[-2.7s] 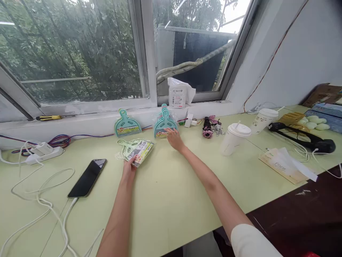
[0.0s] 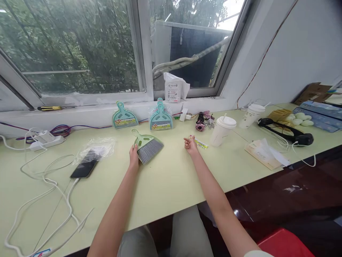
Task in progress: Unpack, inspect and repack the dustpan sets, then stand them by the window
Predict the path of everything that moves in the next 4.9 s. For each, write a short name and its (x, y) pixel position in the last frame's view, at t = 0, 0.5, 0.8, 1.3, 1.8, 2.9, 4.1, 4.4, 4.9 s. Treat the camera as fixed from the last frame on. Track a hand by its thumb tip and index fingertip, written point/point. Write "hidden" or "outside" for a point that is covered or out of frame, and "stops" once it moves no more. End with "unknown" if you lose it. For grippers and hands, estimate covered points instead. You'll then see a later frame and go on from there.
light green dustpan: (146, 146) (160, 153) (146, 145) (143, 156) (170, 155) (159, 148) (152, 144) (153, 144) (159, 143)
green hand brush with gray bristles: (146, 147) (160, 153) (176, 152) (182, 155) (170, 155) (159, 148) (151, 143) (152, 143) (158, 142)
colorful paper label strip: (199, 143) (199, 142) (199, 142) (199, 142) (199, 142) (199, 142) (157, 147) (158, 146) (162, 145)
left hand: (137, 143)/(139, 142) (154, 146)/(158, 141) (135, 146)/(137, 143) (132, 150)/(131, 153) (158, 158)/(159, 160) (156, 150)/(154, 144) (152, 149)/(148, 144) (154, 151)/(148, 144) (121, 151)/(116, 144)
right hand: (192, 133)/(185, 139) (163, 143)/(163, 146) (177, 135)/(173, 141) (177, 148)/(180, 146) (163, 153)/(164, 152) (176, 139)/(177, 135) (153, 155)/(153, 145) (160, 147)/(166, 139) (165, 146)/(166, 142)

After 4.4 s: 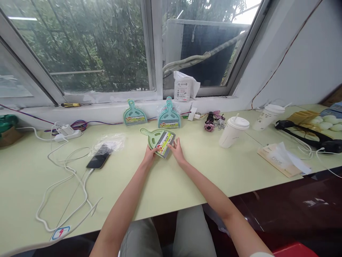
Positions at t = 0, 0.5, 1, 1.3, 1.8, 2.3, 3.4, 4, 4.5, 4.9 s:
light green dustpan: (161, 141) (166, 140) (168, 143) (167, 147) (161, 149) (164, 140) (170, 135) (159, 142) (164, 145) (162, 135)
green hand brush with gray bristles: (160, 141) (165, 140) (167, 142) (166, 147) (160, 148) (162, 139) (169, 133) (159, 140) (164, 144) (162, 134)
colorful paper label strip: (165, 143) (170, 142) (172, 144) (171, 147) (165, 150) (166, 143) (173, 137) (161, 145) (166, 150) (162, 143)
clear plastic bag: (110, 144) (108, 146) (144, 147) (139, 142) (143, 139) (147, 131) (165, 132) (159, 140) (163, 145) (162, 135)
left hand: (161, 148)/(156, 141) (130, 146)/(126, 139) (142, 149)/(144, 145) (144, 149)/(145, 148) (150, 145)/(152, 145) (144, 139)/(134, 138) (166, 145)/(168, 142) (153, 147)/(154, 145) (160, 149)/(158, 144) (153, 144)/(149, 138)
right hand: (167, 144)/(174, 137) (172, 144)/(174, 140) (174, 145)/(175, 141) (175, 147)/(175, 143) (166, 149)/(168, 144) (168, 145)/(170, 142) (174, 141)/(179, 137) (174, 143)/(171, 143) (174, 144)/(175, 137) (171, 142)/(173, 137)

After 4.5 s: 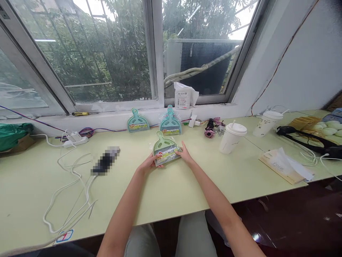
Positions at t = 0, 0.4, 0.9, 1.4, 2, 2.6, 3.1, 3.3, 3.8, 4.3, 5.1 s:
light green dustpan: (166, 151) (164, 141) (137, 127) (137, 124) stops
green hand brush with gray bristles: (165, 149) (164, 140) (137, 126) (136, 124) stops
colorful paper label strip: (167, 155) (164, 149) (140, 134) (138, 130) stops
clear plastic bag: (165, 150) (164, 141) (137, 127) (137, 124) stops
turquoise dustpan: (170, 124) (170, 124) (170, 124) (170, 124) (170, 124) (170, 124) (171, 129) (171, 129) (203, 132) (191, 133) (184, 134)
turquoise hand brush with blue bristles: (170, 124) (170, 124) (170, 124) (170, 124) (170, 124) (170, 124) (171, 128) (171, 128) (204, 131) (191, 132) (184, 133)
colorful paper label strip: (171, 132) (171, 132) (171, 132) (171, 132) (171, 132) (171, 132) (172, 137) (171, 138) (197, 137) (188, 139) (182, 141)
clear plastic bag: (170, 124) (170, 124) (170, 124) (170, 124) (170, 124) (170, 124) (171, 129) (171, 129) (203, 132) (191, 133) (184, 134)
left hand: (161, 154)/(160, 150) (155, 149)/(152, 143) (130, 135)/(130, 134) (131, 130)/(128, 127) (131, 129)/(121, 128) (134, 136)/(133, 132) (143, 150)/(147, 148) (145, 151)/(149, 148) (170, 136)/(174, 135) (171, 129)/(173, 128) (166, 128)/(172, 129)
right hand: (175, 150)/(176, 142) (172, 147)/(174, 143) (148, 132)/(149, 125) (145, 129)/(147, 123) (143, 127)/(150, 120) (175, 130)/(180, 127) (182, 133)/(182, 133) (183, 135)/(182, 134) (204, 139)/(205, 141) (199, 138)/(198, 140) (194, 138)/(192, 139)

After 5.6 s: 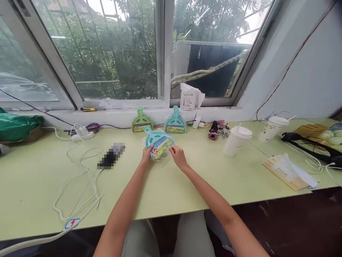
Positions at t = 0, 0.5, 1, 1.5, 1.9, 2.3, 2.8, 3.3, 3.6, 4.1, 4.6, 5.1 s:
turquoise dustpan: (159, 143) (168, 144) (173, 142) (166, 147) (158, 149) (170, 161) (151, 158) (163, 162) (181, 159) (178, 160) (163, 147) (156, 145)
turquoise hand brush with blue bristles: (159, 142) (167, 143) (172, 142) (165, 146) (158, 149) (167, 160) (186, 162) (180, 162) (180, 160) (178, 161) (163, 147) (156, 145)
colorful paper label strip: (162, 148) (173, 147) (177, 146) (170, 149) (193, 147) (194, 146) (194, 146) (194, 146) (194, 146) (194, 146) (194, 146) (178, 151)
clear plastic bag: (159, 145) (165, 145) (114, 143) (114, 148) stops
left hand: (155, 144)/(154, 144) (156, 144)/(158, 144) (112, 147)/(102, 148) (157, 144)/(156, 142) (148, 144)/(151, 145) (165, 150)/(168, 153) (141, 146)/(142, 150) (158, 155)/(154, 157) (169, 157)/(168, 157) (164, 154)/(167, 151) (158, 149)/(156, 146) (152, 147)/(150, 145)
right hand: (170, 148)/(170, 151) (173, 149)/(176, 148) (178, 147)/(180, 144) (171, 150)/(173, 148) (187, 145)/(184, 151) (171, 150)/(171, 153) (183, 151)/(184, 152) (174, 155)/(175, 154) (173, 156)/(174, 155) (171, 157)/(172, 156) (187, 146)/(189, 142) (177, 152)/(175, 150)

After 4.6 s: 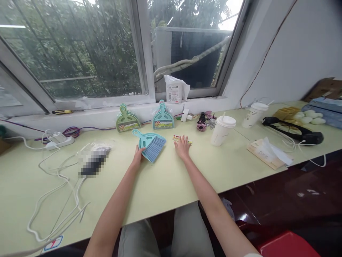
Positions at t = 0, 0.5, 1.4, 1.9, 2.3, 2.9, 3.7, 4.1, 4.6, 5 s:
turquoise dustpan: (151, 145) (144, 144) (152, 145) (157, 144) (156, 146) (159, 148) (160, 141) (155, 146) (158, 142) (158, 141)
turquoise hand brush with blue bristles: (151, 145) (144, 144) (150, 144) (156, 144) (155, 145) (157, 148) (159, 140) (154, 145) (156, 141) (157, 141)
colorful paper label strip: (182, 140) (166, 148) (155, 148) (160, 147) (159, 147) (162, 148) (163, 143) (159, 148) (161, 144) (162, 144)
clear plastic bag: (97, 151) (97, 151) (97, 151) (97, 151) (123, 148) (127, 147) (129, 131) (134, 137) (132, 129) (134, 129)
left hand: (145, 148)/(143, 145) (139, 146)/(137, 144) (150, 151)/(146, 145) (122, 149)/(118, 143) (131, 149)/(131, 148) (131, 148)/(133, 150) (137, 143)/(140, 143) (140, 143)/(141, 143) (138, 141)/(134, 138) (145, 150)/(135, 137)
right hand: (175, 141)/(177, 137) (166, 148)/(163, 146) (158, 147)/(167, 138) (161, 148)/(164, 145) (161, 147)/(164, 144) (163, 148)/(165, 145) (164, 144)/(166, 142) (160, 147)/(162, 144) (162, 145)/(164, 143) (163, 144)/(165, 142)

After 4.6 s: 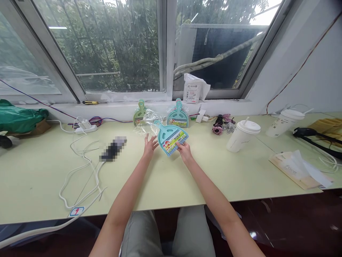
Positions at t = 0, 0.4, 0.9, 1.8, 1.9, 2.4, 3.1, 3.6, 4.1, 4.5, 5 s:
clear plastic bag: (150, 123) (151, 124) (154, 126) (151, 126) (151, 125) (158, 128) (165, 132) (171, 135) (173, 136) stops
left hand: (153, 135)/(149, 132) (159, 144)/(151, 131) (155, 138)/(157, 133) (158, 139)/(161, 136) (155, 138)/(160, 137) (157, 140)/(158, 134) (167, 144)/(170, 142) (172, 144)/(174, 140) (172, 145)/(168, 139) stops
right hand: (176, 142)/(178, 140) (177, 141)/(179, 140) (176, 142)/(177, 139) (176, 142)/(177, 139) (176, 141)/(177, 139) (177, 142)/(178, 139) (177, 140)/(180, 139) (179, 140)/(182, 138) (182, 138)/(182, 138) (184, 138)/(184, 139) (178, 141)/(181, 137)

